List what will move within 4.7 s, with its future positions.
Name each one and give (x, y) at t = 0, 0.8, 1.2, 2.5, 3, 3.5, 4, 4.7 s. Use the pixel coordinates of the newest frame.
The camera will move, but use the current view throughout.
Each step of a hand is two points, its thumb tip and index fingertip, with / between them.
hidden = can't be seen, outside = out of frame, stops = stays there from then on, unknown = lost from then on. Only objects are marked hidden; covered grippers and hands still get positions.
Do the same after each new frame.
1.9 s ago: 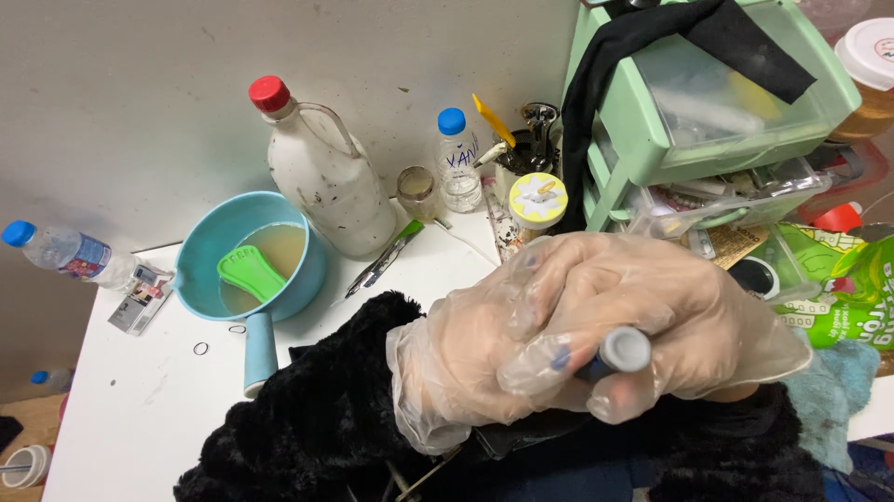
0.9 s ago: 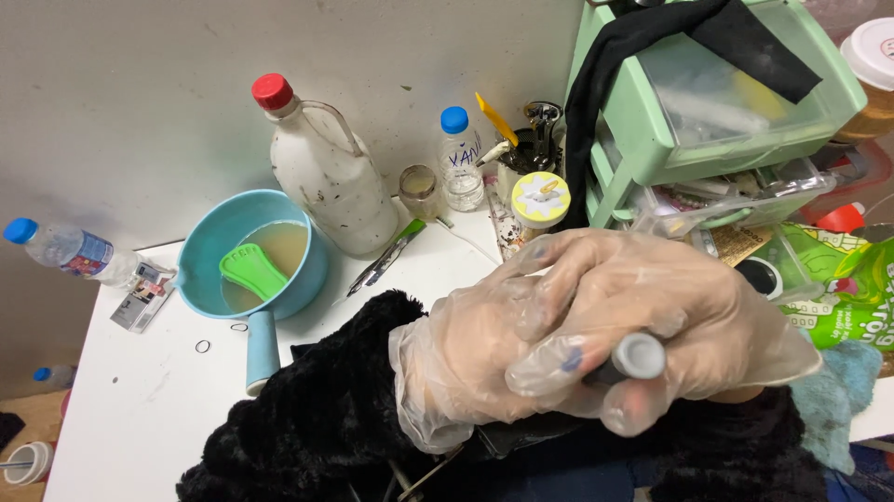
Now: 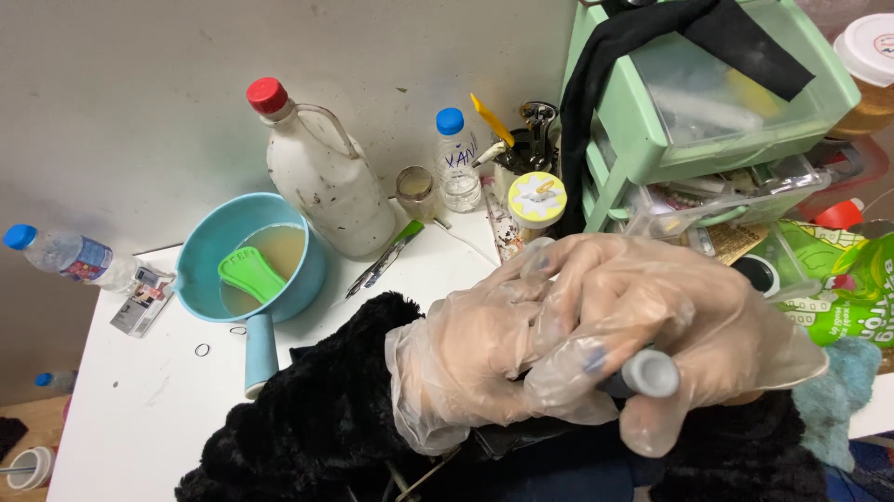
dark screwdriver with gray cap: (644, 374) (626, 346) (622, 342) (633, 349) (629, 330) (629, 340) (656, 326) (630, 363)
left hand: (589, 386)/(615, 333) (594, 406)/(630, 312) (591, 393)/(609, 286) (600, 399)/(632, 325) (572, 392)/(617, 299) (564, 388)/(599, 372) (582, 386)/(629, 310) (576, 402)/(613, 363)
right hand: (690, 404)/(620, 370) (614, 403)/(572, 350) (661, 454)/(514, 353) (645, 400)/(547, 354) (577, 409)/(591, 336) (623, 379)/(569, 349) (566, 408)/(639, 331) (631, 377)/(558, 346)

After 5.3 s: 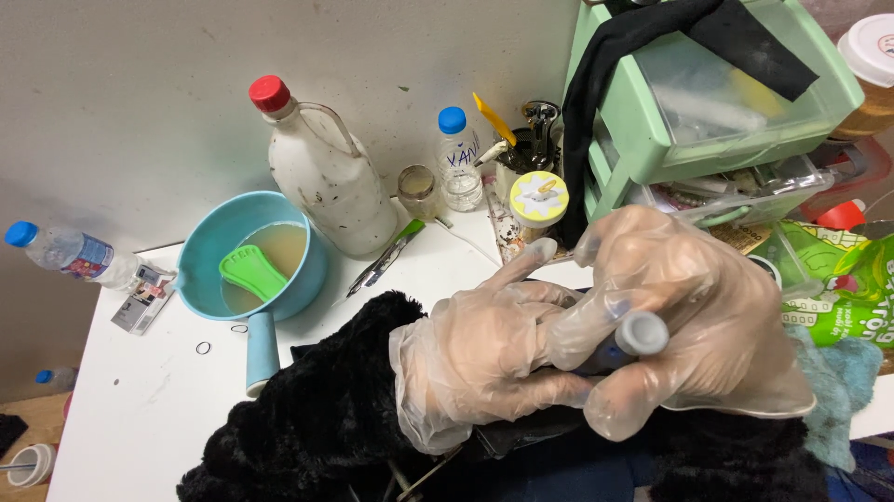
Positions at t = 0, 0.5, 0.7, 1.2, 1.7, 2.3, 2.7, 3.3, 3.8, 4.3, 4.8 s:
dark screwdriver with gray cap: (633, 337) (633, 334) (627, 336) (631, 352) (647, 361) (659, 382) (637, 318) (643, 334) (643, 331) (639, 330) (647, 333)
green-handled utility knife: (387, 255) (387, 255) (387, 255) (387, 255) (387, 255) (387, 255) (387, 255) (387, 255) (387, 255) (392, 263) (413, 255)
left hand: (590, 389)/(630, 308) (579, 380)/(616, 294) (598, 400)/(621, 338) (582, 390)/(607, 351) (584, 394)/(606, 361) (572, 372)/(605, 363) (588, 388)/(613, 287) (585, 373)/(626, 325) (580, 369)/(620, 323) (588, 382)/(618, 309) (582, 379)/(625, 326)
right hand: (603, 426)/(639, 323) (590, 415)/(641, 320) (630, 436)/(579, 318) (613, 402)/(575, 353) (621, 439)/(572, 348) (669, 393)/(593, 365) (636, 343)/(590, 302) (640, 365)/(575, 347) (635, 361)/(588, 315) (635, 356)/(591, 308) (640, 362)/(582, 330)

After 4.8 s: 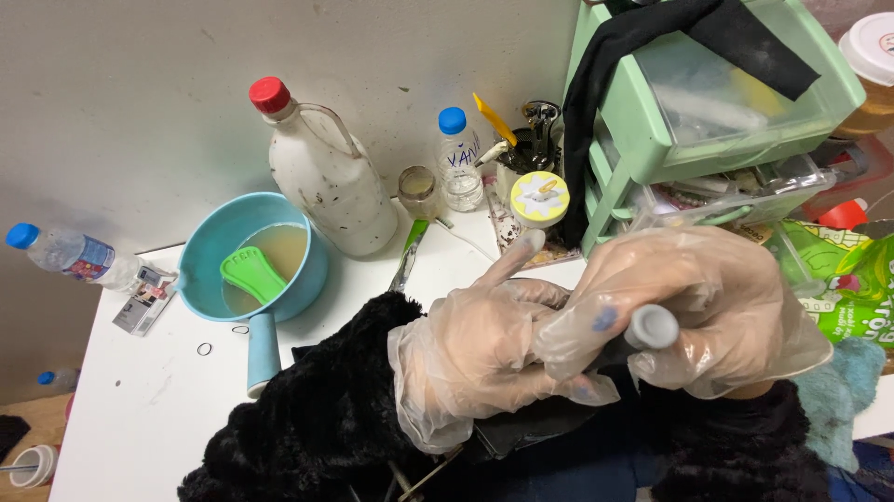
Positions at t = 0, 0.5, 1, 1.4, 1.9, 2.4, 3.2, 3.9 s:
dark screwdriver with gray cap: (645, 330) (642, 326) (659, 316) (648, 316) (692, 307) (664, 319) (670, 328) (677, 327)
left hand: (581, 377)/(624, 324) (588, 383)/(620, 310) (587, 378)/(612, 352) (588, 375)/(616, 303) (595, 363)/(615, 345) (589, 379)/(605, 352) (594, 389)/(609, 342) (574, 366)/(593, 343)
right hand: (639, 359)/(581, 327) (636, 364)/(591, 312) (627, 349)/(597, 305) (625, 356)/(568, 308) (652, 349)/(580, 312) (646, 366)/(605, 310) (638, 381)/(580, 343) (663, 346)/(615, 347)

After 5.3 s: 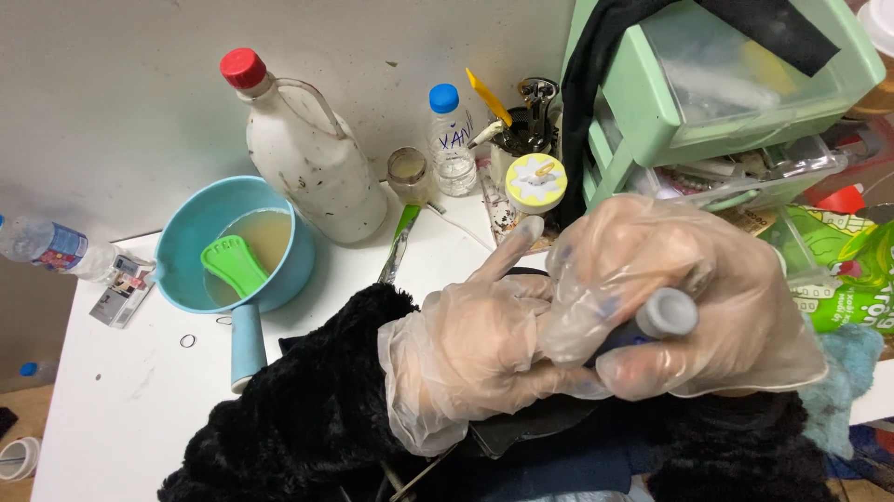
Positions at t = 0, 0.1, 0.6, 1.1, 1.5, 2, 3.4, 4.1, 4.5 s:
dark screwdriver with gray cap: (661, 317) (653, 323) (660, 335) (660, 343) (650, 348) (668, 332) (642, 343) (644, 354) (643, 351)
left hand: (583, 378)/(621, 300) (579, 376)/(614, 328) (589, 394)/(614, 361) (592, 401)/(625, 328) (591, 394)/(629, 322) (577, 374)/(616, 352) (574, 380)/(596, 350) (580, 391)/(614, 394) (600, 397)/(635, 317)
right hand: (618, 384)/(604, 309) (641, 399)/(594, 318) (638, 395)/(600, 331) (629, 387)/(582, 344) (652, 412)/(565, 346) (639, 392)/(608, 328) (614, 405)/(596, 331) (650, 383)/(600, 337) (671, 402)/(534, 348)

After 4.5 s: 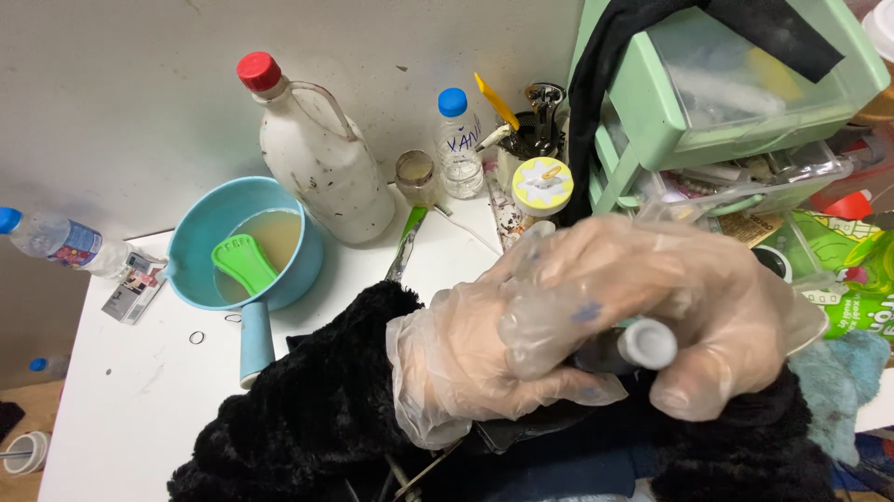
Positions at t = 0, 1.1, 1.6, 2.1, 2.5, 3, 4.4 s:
dark screwdriver with gray cap: (638, 346) (664, 349) (687, 350) (647, 339) (670, 353) (649, 308) (625, 310)
left hand: (600, 397)/(636, 319) (570, 367)/(605, 337) (587, 377)/(600, 351) (574, 373)/(593, 351) (574, 376)/(575, 374) (563, 369)/(572, 352) (554, 370)/(552, 357)
right hand: (665, 395)/(534, 343) (622, 406)/(639, 334) (702, 371)/(643, 401) (633, 378)/(595, 357) (674, 404)/(603, 450) (609, 321)/(586, 329) (585, 345)/(551, 367)

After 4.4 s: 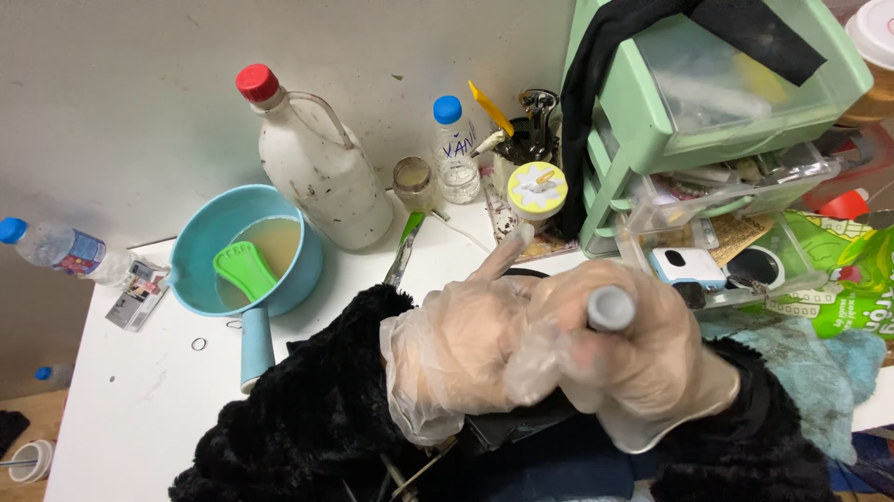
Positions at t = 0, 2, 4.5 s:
dark screwdriver with gray cap: (610, 310) (596, 340) (595, 291)
left hand: (549, 371)/(547, 358) (585, 375)/(602, 361) (504, 254)/(533, 270)
right hand: (571, 344)/(541, 366) (740, 456)/(734, 469) (564, 321)/(544, 317)

